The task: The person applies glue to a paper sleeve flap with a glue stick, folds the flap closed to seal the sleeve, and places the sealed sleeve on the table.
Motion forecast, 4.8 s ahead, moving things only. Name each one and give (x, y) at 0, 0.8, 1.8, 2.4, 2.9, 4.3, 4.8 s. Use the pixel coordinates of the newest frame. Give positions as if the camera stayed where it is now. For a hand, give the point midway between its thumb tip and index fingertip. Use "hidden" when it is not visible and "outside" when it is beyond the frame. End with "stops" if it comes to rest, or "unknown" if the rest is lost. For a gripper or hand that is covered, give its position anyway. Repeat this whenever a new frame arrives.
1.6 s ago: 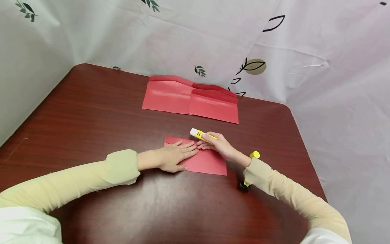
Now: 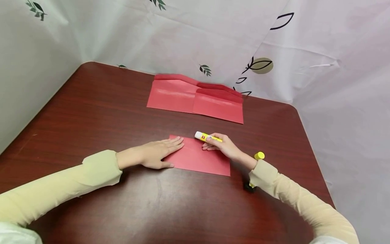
yellow and white glue stick: (208, 138) (222, 139) (207, 137) (206, 141) (226, 125) (241, 145) (241, 146)
red paper envelope: (198, 156) (198, 155) (198, 155) (198, 155) (194, 149) hidden hidden
right hand: (203, 141) (217, 141) (201, 141) (201, 144) (223, 127) (240, 147) (240, 148)

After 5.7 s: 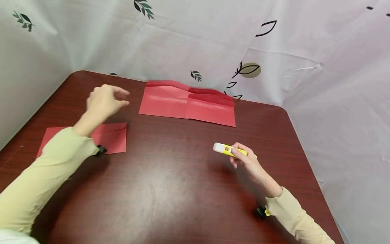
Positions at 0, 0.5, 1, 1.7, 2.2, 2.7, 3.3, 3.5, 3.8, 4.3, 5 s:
yellow and white glue stick: (230, 150) (230, 153) (229, 155) (229, 157) (229, 157) (229, 157) (230, 157) stops
red paper envelope: (211, 110) (211, 110) (211, 110) (211, 110) (211, 110) (212, 109) (213, 109) (212, 108) (210, 107) (201, 108) (187, 139)
left hand: (122, 97) (167, 94) (188, 98) (191, 104) (190, 103) (193, 103) (190, 104) (188, 102) (186, 98) (175, 98) (155, 130)
right hand: (229, 153) (229, 155) (227, 158) (228, 160) (228, 160) (228, 159) (229, 159) stops

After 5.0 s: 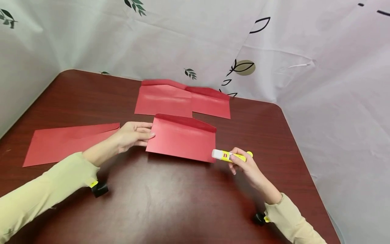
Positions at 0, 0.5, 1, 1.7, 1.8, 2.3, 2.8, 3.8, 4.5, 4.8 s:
yellow and white glue stick: (229, 157) (227, 156) (226, 156) (221, 151) (220, 149) (218, 143) (216, 144) (202, 143) (183, 141) (175, 141)
red paper envelope: (182, 138) (181, 152) (181, 156) stops
left hand: (150, 130) (148, 146) (147, 149) (159, 171) (161, 173) (163, 178) (164, 179) (165, 181) (164, 182) unknown
right hand: (227, 159) (226, 159) (225, 158) (220, 152) (218, 150) (215, 142) (213, 142) (197, 141) (177, 140) (168, 140)

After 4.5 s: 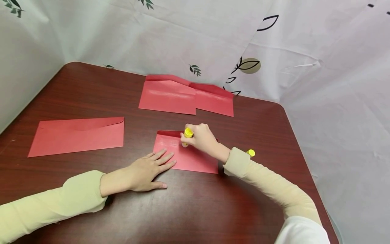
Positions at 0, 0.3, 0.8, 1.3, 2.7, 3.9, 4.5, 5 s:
yellow and white glue stick: (187, 137) (179, 136) (166, 134) (162, 135) (193, 140) (222, 140) (209, 121) (201, 122)
right hand: (181, 136) (172, 135) (159, 133) (155, 133) (188, 140) (217, 138) (207, 120) (198, 121)

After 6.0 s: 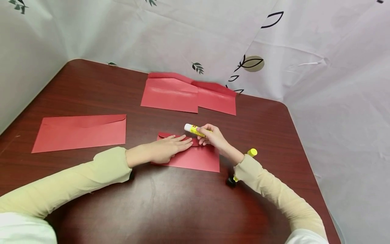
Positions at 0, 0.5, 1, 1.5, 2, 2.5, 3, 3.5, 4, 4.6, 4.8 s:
yellow and white glue stick: (198, 131) (196, 133) (196, 133) (196, 134) (196, 134) (197, 135) (200, 133) (207, 134) (209, 134) (213, 132) (217, 128)
left hand: (180, 150) (184, 156) (183, 156) (182, 157) (181, 156) (176, 155) (169, 153) unknown
right hand: (195, 130) (192, 134) (193, 135) (192, 135) (192, 135) (192, 137) (196, 136) (203, 136) (205, 136) (209, 133) (213, 130)

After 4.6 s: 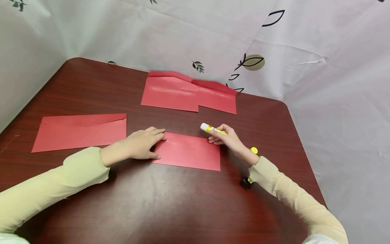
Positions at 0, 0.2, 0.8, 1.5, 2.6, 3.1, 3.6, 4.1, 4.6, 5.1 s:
yellow and white glue stick: (214, 131) (218, 127) (228, 130) (235, 130) (234, 135) (235, 136) (232, 139) (225, 144) (222, 146) (222, 148)
red paper envelope: (187, 150) (187, 151) (187, 148) (164, 133) (83, 129) stops
left hand: (159, 149) (161, 146) (160, 143) (126, 123) (33, 126) (34, 128) (79, 103) (134, 86) (146, 90) (149, 91)
right hand: (210, 132) (214, 128) (225, 130) (232, 132) (231, 138) (231, 139) (228, 142) (221, 147) (218, 149) (218, 151)

